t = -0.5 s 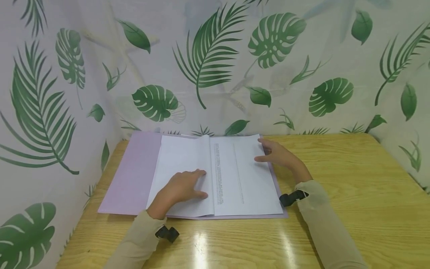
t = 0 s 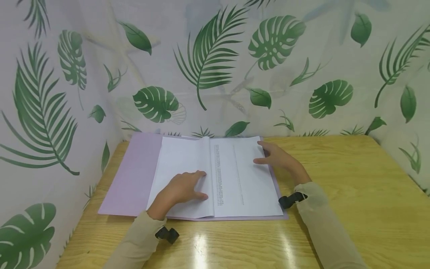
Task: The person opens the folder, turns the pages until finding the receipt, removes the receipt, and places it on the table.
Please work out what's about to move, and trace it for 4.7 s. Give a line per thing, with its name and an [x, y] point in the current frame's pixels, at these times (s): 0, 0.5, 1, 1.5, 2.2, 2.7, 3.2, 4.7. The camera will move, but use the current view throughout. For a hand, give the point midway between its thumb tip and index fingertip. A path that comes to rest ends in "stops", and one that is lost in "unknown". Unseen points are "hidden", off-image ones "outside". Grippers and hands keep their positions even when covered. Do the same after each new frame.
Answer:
white printed page: [244, 176] [244, 176] [244, 176] [244, 177] [245, 177] [244, 175] [243, 175] [227, 172]
right hand: [259, 150] [258, 148] [263, 143] [259, 149] [258, 148] [261, 145] [260, 154] [242, 166]

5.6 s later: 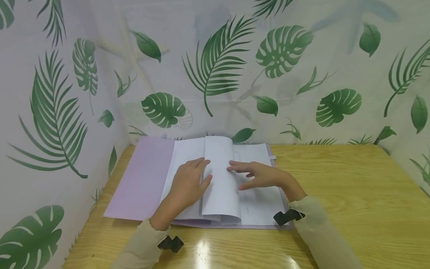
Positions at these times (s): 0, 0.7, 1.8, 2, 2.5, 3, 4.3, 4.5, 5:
white printed page: [220, 178] [214, 176] [207, 177] [207, 177] [204, 178] [198, 177] [193, 179] stops
left hand: [217, 166] [227, 174] [226, 177] [226, 177] [226, 178] [223, 177] [215, 179] stops
right hand: [237, 175] [232, 176] [230, 173] [231, 171] [236, 165] [247, 155] [268, 152] unknown

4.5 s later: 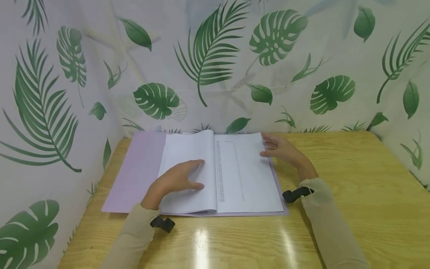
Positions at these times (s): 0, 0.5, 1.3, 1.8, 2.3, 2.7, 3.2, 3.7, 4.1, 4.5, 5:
white printed page: [247, 172] [247, 172] [245, 172] [245, 171] [243, 170] [244, 170] [242, 170] [239, 171] [234, 172] [228, 169] [221, 168]

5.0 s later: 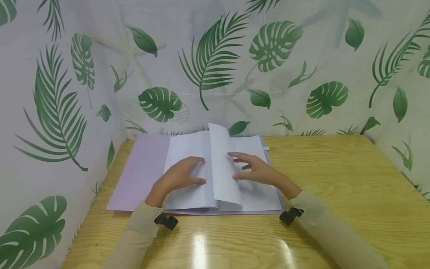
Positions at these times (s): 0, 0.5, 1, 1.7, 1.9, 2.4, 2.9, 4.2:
white printed page: [223, 166] [217, 166] [211, 167] [204, 169] [202, 169] [195, 170] [192, 171] [190, 173]
left hand: [212, 167] [211, 153] [225, 161] [221, 166] [218, 166] [212, 167] [208, 168] unknown
right hand: [235, 163] [231, 163] [229, 164] [229, 161] [232, 158] [244, 150] [256, 146] [264, 150]

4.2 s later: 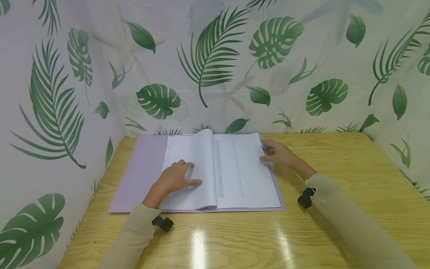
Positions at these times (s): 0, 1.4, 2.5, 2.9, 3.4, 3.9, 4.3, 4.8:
right hand: [264, 148] [263, 149] [261, 150] [261, 149] [259, 144] [259, 140] [259, 140] [264, 139]

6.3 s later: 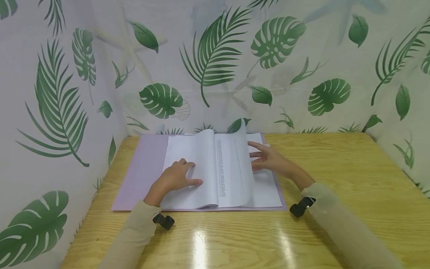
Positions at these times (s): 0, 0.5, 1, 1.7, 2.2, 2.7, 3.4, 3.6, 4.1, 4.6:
white printed page: [239, 166] [232, 167] [226, 160] [213, 162] [202, 164] [199, 166] [197, 168] [197, 168] stops
left hand: [206, 170] [206, 169] [205, 161] [216, 151] [220, 163] [215, 165] [211, 165] [210, 165] [207, 167] [206, 168]
right hand: [253, 153] [243, 155] [237, 155] [231, 157] [235, 153] [245, 146] [257, 143] [259, 143] [262, 145] [264, 147]

